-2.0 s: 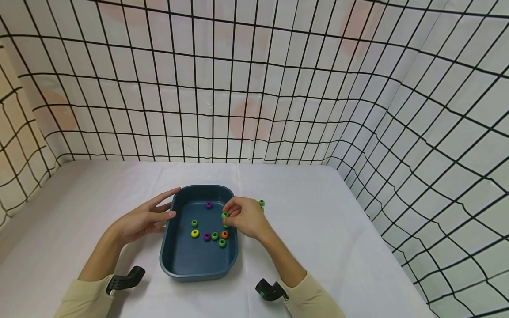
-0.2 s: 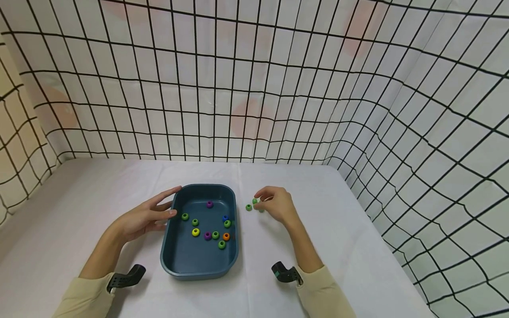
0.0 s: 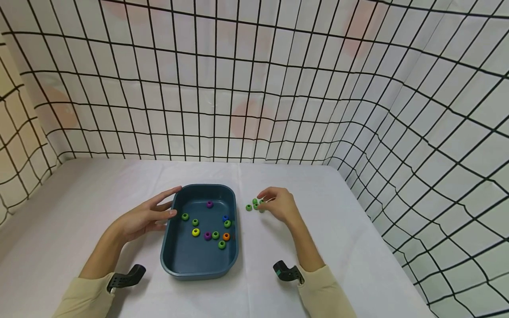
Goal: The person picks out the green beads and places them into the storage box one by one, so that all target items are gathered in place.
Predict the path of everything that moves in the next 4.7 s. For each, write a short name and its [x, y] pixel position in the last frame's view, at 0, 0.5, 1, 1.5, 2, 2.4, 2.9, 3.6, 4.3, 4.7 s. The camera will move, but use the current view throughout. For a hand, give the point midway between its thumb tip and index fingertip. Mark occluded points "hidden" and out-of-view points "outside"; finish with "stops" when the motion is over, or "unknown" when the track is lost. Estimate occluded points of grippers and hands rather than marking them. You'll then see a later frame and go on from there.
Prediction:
green bead: [262, 209] [262, 209] [262, 209] [260, 209] [260, 209] [259, 208] [257, 207] [247, 203] [237, 207] [233, 210]
right hand: [262, 202] [262, 207] [260, 211] [259, 212] [259, 212] [260, 211] [261, 210] [250, 203] [239, 208] [235, 210]

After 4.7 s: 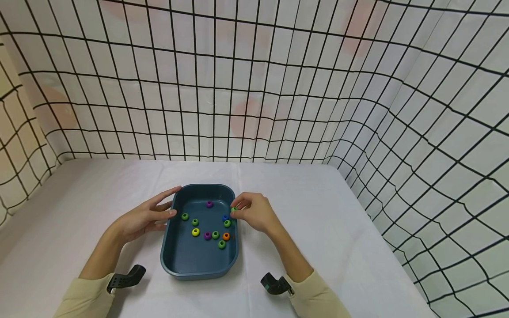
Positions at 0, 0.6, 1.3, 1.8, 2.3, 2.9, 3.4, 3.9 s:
green bead: [233, 209] [227, 214] [227, 213] [227, 213] [226, 212] [222, 233] stops
right hand: [235, 210] [230, 214] [230, 214] [230, 213] [229, 213] [229, 213] [234, 208] [243, 198]

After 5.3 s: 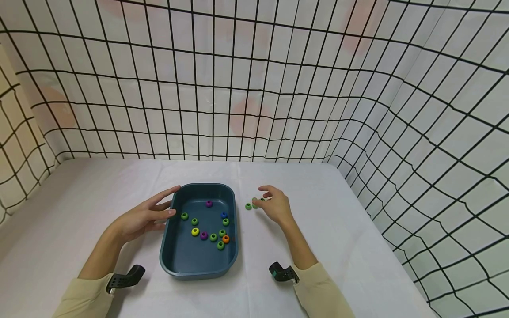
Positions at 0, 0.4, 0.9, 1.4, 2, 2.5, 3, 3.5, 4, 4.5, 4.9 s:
green bead: hidden hidden hidden [255, 205] [255, 206] [253, 208] [253, 208] [249, 204] [238, 203] [230, 205] [226, 209]
right hand: [260, 194] [259, 197] [258, 201] [257, 202] [253, 207] [252, 210] [256, 210] [252, 205] [240, 205] [232, 206] [227, 210]

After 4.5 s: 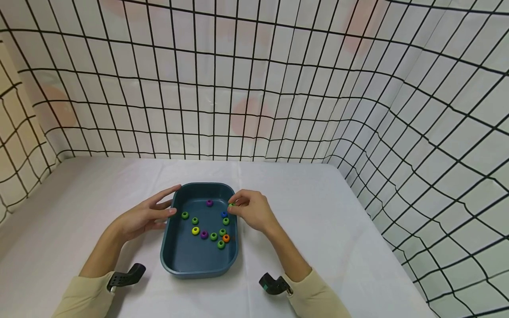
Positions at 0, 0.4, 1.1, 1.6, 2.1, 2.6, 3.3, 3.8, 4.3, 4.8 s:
green bead: [231, 204] [226, 208] [224, 211] [224, 211] [224, 211] [224, 211] [225, 210] [228, 209] [226, 231] [226, 231]

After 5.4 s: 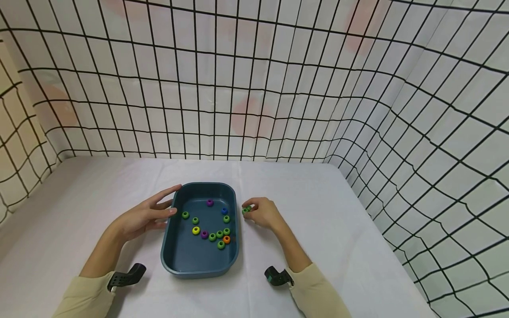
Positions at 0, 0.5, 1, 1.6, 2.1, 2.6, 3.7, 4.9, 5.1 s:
green bead: [245, 210] [246, 213] [246, 210] [239, 204] [229, 209] [225, 212] [218, 202] stops
right hand: [247, 211] [248, 215] [247, 212] [242, 205] [232, 211] [227, 215] [229, 207] [244, 198] [246, 197]

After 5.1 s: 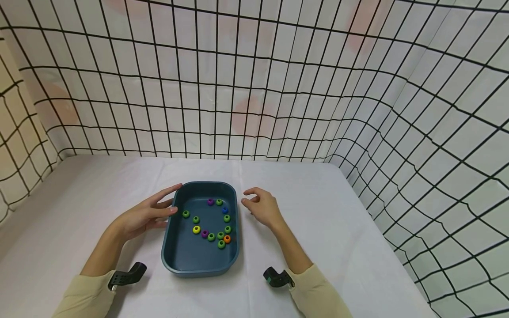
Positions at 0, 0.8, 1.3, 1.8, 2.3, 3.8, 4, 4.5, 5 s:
green bead: hidden hidden [250, 207] [248, 210] [248, 210] [241, 199] [237, 200] [231, 205] [228, 208]
right hand: [247, 196] [250, 202] [251, 208] [251, 212] [252, 211] [243, 200] [239, 201] [233, 206] [230, 209]

